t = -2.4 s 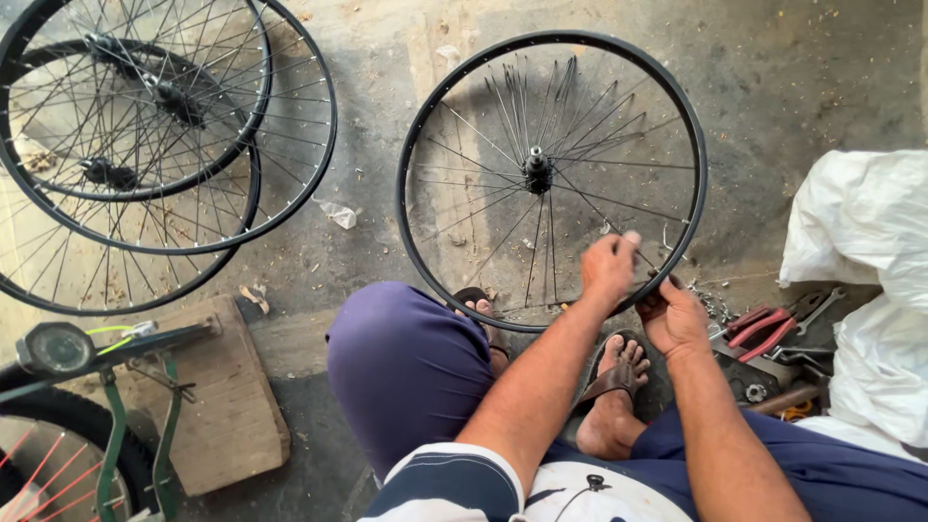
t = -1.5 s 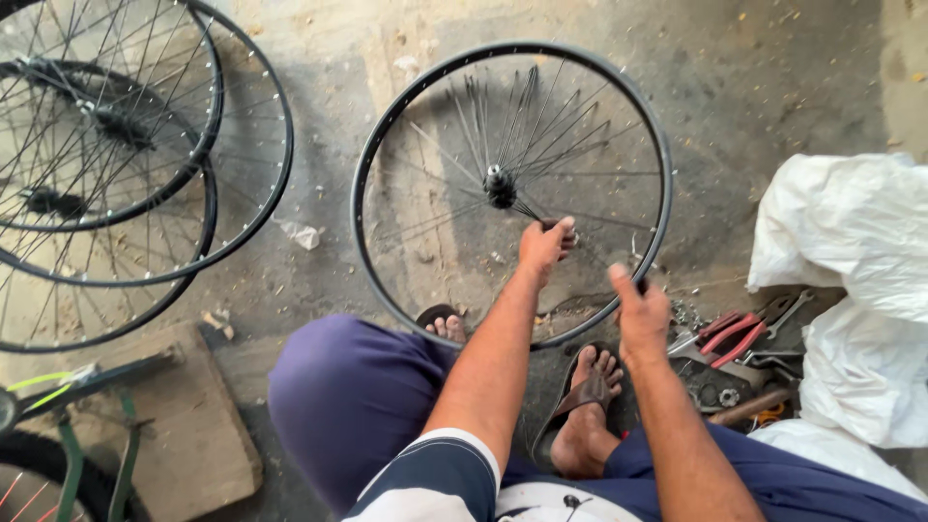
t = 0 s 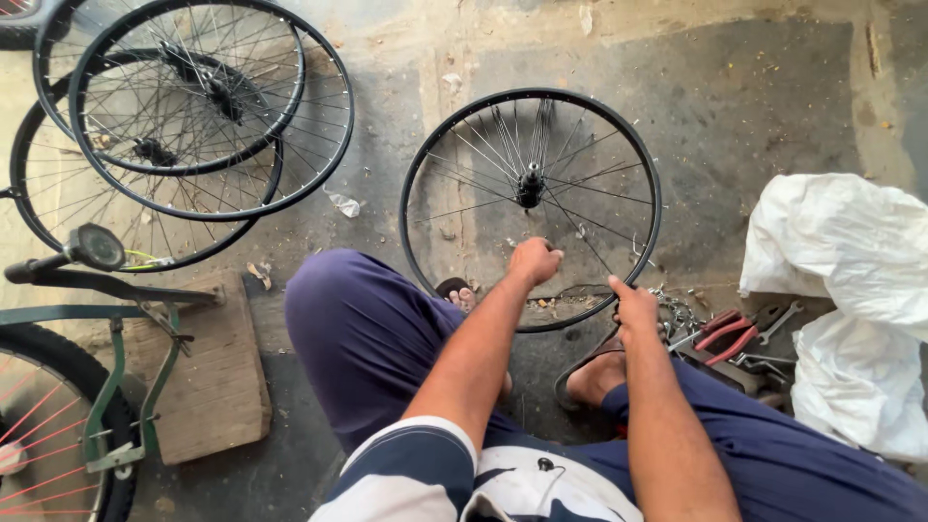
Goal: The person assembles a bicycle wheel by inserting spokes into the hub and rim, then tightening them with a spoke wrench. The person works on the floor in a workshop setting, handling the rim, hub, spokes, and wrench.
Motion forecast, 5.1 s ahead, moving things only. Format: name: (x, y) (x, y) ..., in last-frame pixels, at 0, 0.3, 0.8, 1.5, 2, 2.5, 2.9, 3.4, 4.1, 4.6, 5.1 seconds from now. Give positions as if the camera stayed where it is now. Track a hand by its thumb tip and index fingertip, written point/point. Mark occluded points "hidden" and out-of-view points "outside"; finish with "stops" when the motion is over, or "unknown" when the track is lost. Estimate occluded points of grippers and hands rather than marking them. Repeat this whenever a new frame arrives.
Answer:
left hand: (560, 245)/(549, 245) (512, 177)/(513, 181) (496, 176)/(498, 174) (591, 255)/(592, 270) (617, 271)/(618, 280) (649, 272)/(647, 278) (652, 277)/(649, 285) (635, 268)/(633, 281) (626, 268)/(627, 281) (620, 275)/(622, 289) (615, 273)/(617, 286)
right hand: (607, 265)/(613, 281) (605, 274)/(611, 285) (596, 277)/(601, 289) (588, 271)/(597, 281) (657, 245)/(654, 245) (694, 299)/(688, 293) (683, 297)/(683, 290) (650, 286)/(651, 281) (633, 275)/(631, 272) (641, 262)/(626, 280) (644, 260)/(630, 274)

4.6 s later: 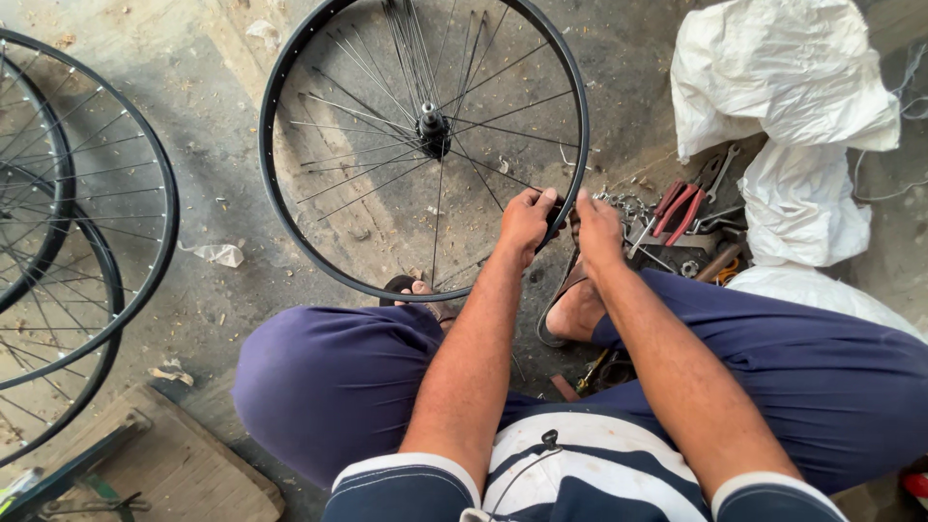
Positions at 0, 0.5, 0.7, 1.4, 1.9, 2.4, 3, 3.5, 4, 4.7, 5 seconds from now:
partly laced black bicycle wheel: (425, 142) (424, 137) (425, 137) (428, 139) (444, 126) (452, 130) (449, 130) (445, 131) (439, 128) stops
left hand: (554, 187)/(560, 199) (548, 187)/(554, 199) (547, 185)/(555, 197) (544, 177)/(549, 190) (556, 195)/(549, 198) (584, 191)/(576, 193) (586, 189)/(577, 196) (582, 189)/(576, 199) (574, 182)/(571, 187) (569, 185)/(567, 194) (567, 185)/(568, 196)
right hand: (575, 176)/(564, 198) (578, 173)/(567, 191) (581, 176)/(565, 204) (566, 187)/(557, 183) (599, 145)/(577, 161) (624, 195)/(619, 192) (587, 209)/(587, 197) (579, 205)/(582, 194) stops

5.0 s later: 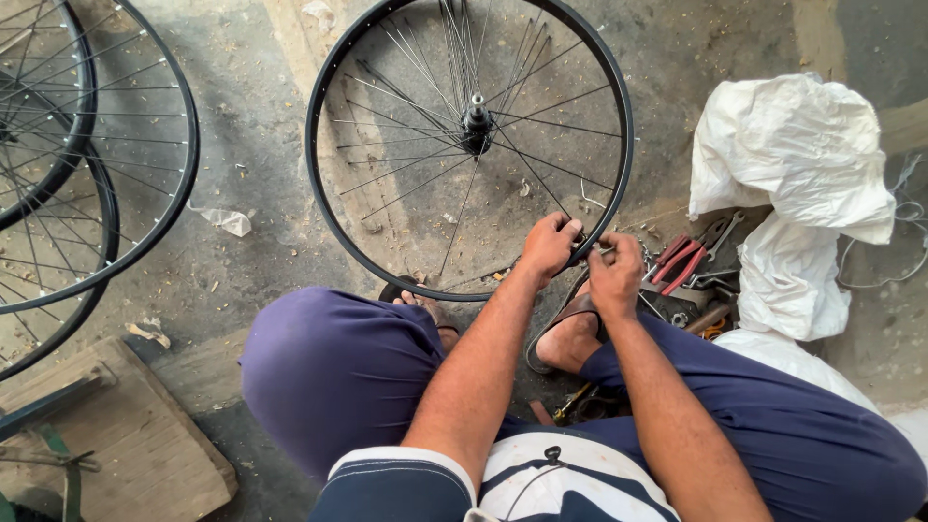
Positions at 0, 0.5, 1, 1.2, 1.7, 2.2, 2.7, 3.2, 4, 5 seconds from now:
partly laced black bicycle wheel: (470, 139) (468, 144) (468, 145) (470, 152) (465, 160) (477, 148) (478, 143) (481, 140) (479, 143) (491, 136)
left hand: (580, 220)/(579, 230) (588, 227)/(587, 234) (576, 233)/(563, 241) (570, 237)/(552, 233) (560, 238)/(564, 226) (558, 240)/(567, 219) (581, 230)/(584, 213) (535, 169)/(533, 163) (393, 144)/(388, 136) (598, 228)/(592, 232)
right hand: (589, 242)/(598, 229) (587, 244)/(596, 226) (587, 234)/(581, 235) (584, 230)/(577, 238) (571, 240)/(567, 238) (576, 233)/(573, 234) (586, 221)/(583, 225) (590, 213)/(589, 218) (571, 217)/(581, 221) (633, 241)/(633, 230)

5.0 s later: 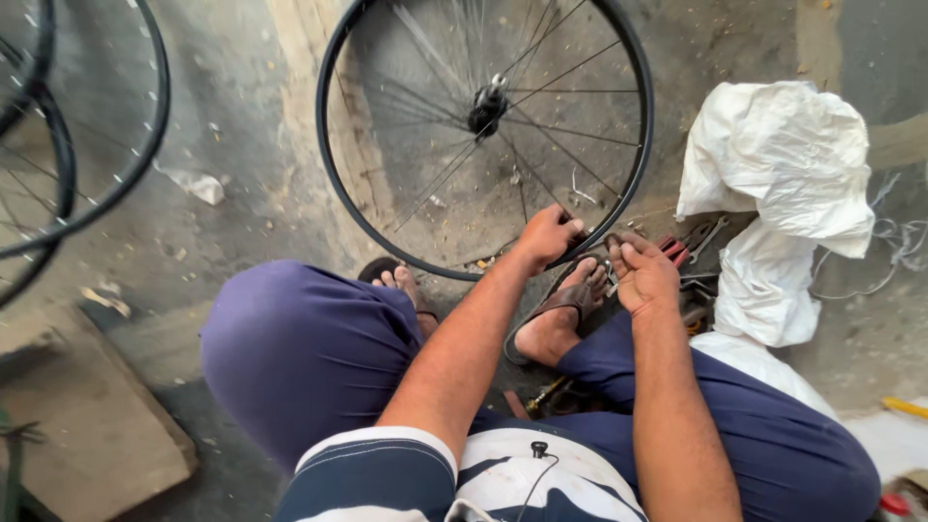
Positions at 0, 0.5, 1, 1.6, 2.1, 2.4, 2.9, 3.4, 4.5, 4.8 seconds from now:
partly laced black bicycle wheel: (486, 116) (490, 119) (489, 124) (477, 121) (468, 123) (466, 122) (461, 121) (464, 126) stops
left hand: (587, 219)/(581, 222) (598, 221)/(588, 221) (598, 224)/(588, 226) (588, 234)/(580, 236) (570, 232)/(553, 240) (557, 238)/(546, 253) (546, 242)/(534, 254) (552, 243)/(544, 250) (562, 235)/(553, 246) (561, 236)/(549, 249)
right hand: (621, 235)/(621, 224) (611, 243)/(616, 232) (595, 241)/(616, 231) (583, 240)/(591, 228) (571, 205)/(572, 202) (561, 214)/(562, 208) (576, 204)/(580, 203) (615, 219)/(618, 218) (602, 225)/(601, 220) (583, 219)/(588, 217)

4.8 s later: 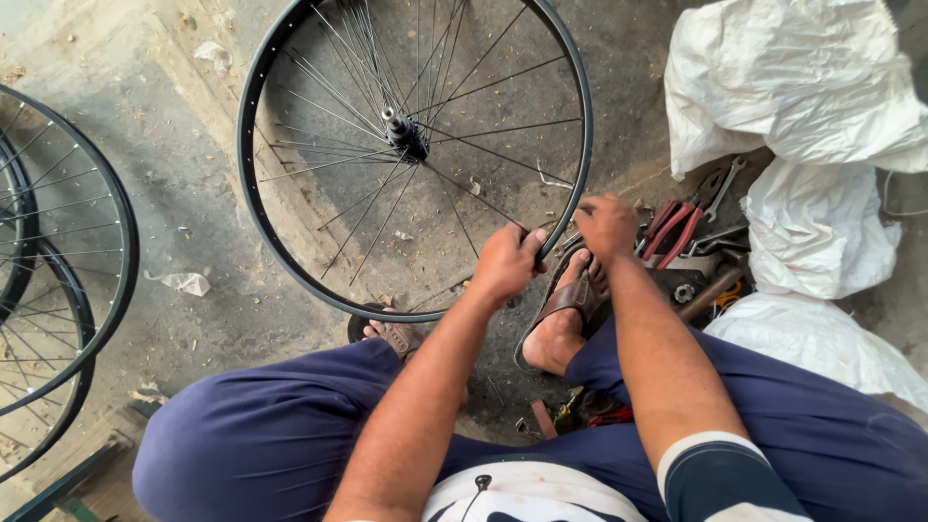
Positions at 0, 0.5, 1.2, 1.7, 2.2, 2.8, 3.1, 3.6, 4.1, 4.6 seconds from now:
partly laced black bicycle wheel: (415, 148) (415, 150) (415, 137) (423, 125) (438, 130) (443, 132) (439, 129) (442, 125) (433, 127) (431, 131)
left hand: (545, 232)/(538, 247) (545, 229)/(541, 242) (543, 218)/(525, 222) (540, 232)/(538, 233) (581, 204)/(569, 195) (587, 203)/(577, 197) (585, 204)/(576, 199) (568, 205)/(545, 189) (547, 199)/(519, 194) (549, 214)/(548, 205)
right hand: (571, 203)/(577, 199) (560, 200)/(561, 192) (561, 185)/(552, 193) (605, 140)/(601, 136) (601, 238)/(599, 227) (587, 236)/(605, 223) (580, 231)/(599, 218) (567, 219)/(573, 202) (553, 215)/(557, 200) (551, 219)/(551, 205)

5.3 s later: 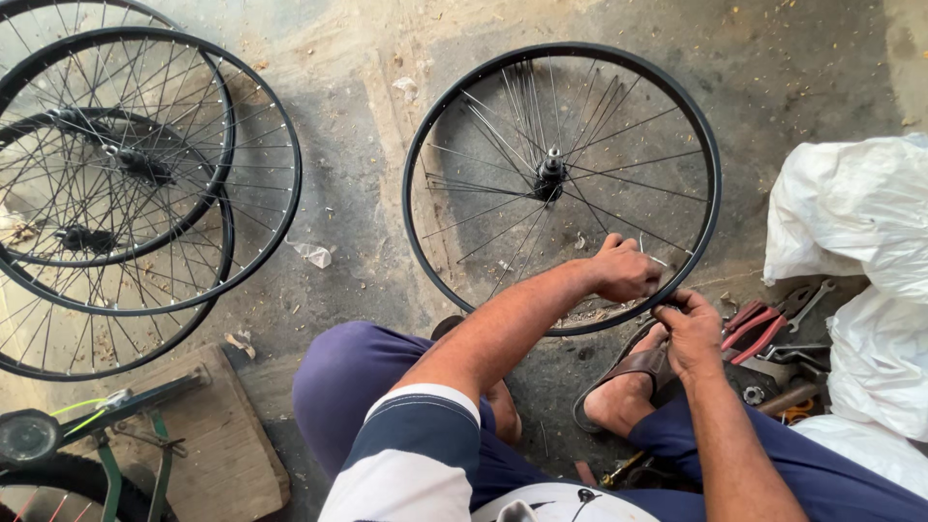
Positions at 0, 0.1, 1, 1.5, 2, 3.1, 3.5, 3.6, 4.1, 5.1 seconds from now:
partly laced black bicycle wheel: (561, 188) (561, 188) (560, 185) (560, 184) (562, 181) (561, 182) (541, 210) (543, 204) (541, 207) (551, 206)
left hand: (652, 293)/(647, 290) (654, 292)/(648, 289) (621, 230)/(617, 210) (559, 234)/(548, 235) (578, 221)/(574, 212) (528, 156)/(538, 147) (485, 202)/(474, 195) (486, 209)/(477, 210) (614, 271)/(615, 280) (680, 292)/(672, 299)
right hand: (655, 304)/(661, 290) (656, 304)/(661, 290) (673, 286)/(670, 288) (651, 289)/(680, 274) (647, 277)/(649, 277) (626, 290)/(631, 311) (629, 289)/(628, 306) (628, 284)/(630, 303) (613, 294)/(625, 312) (722, 324)/(714, 320)

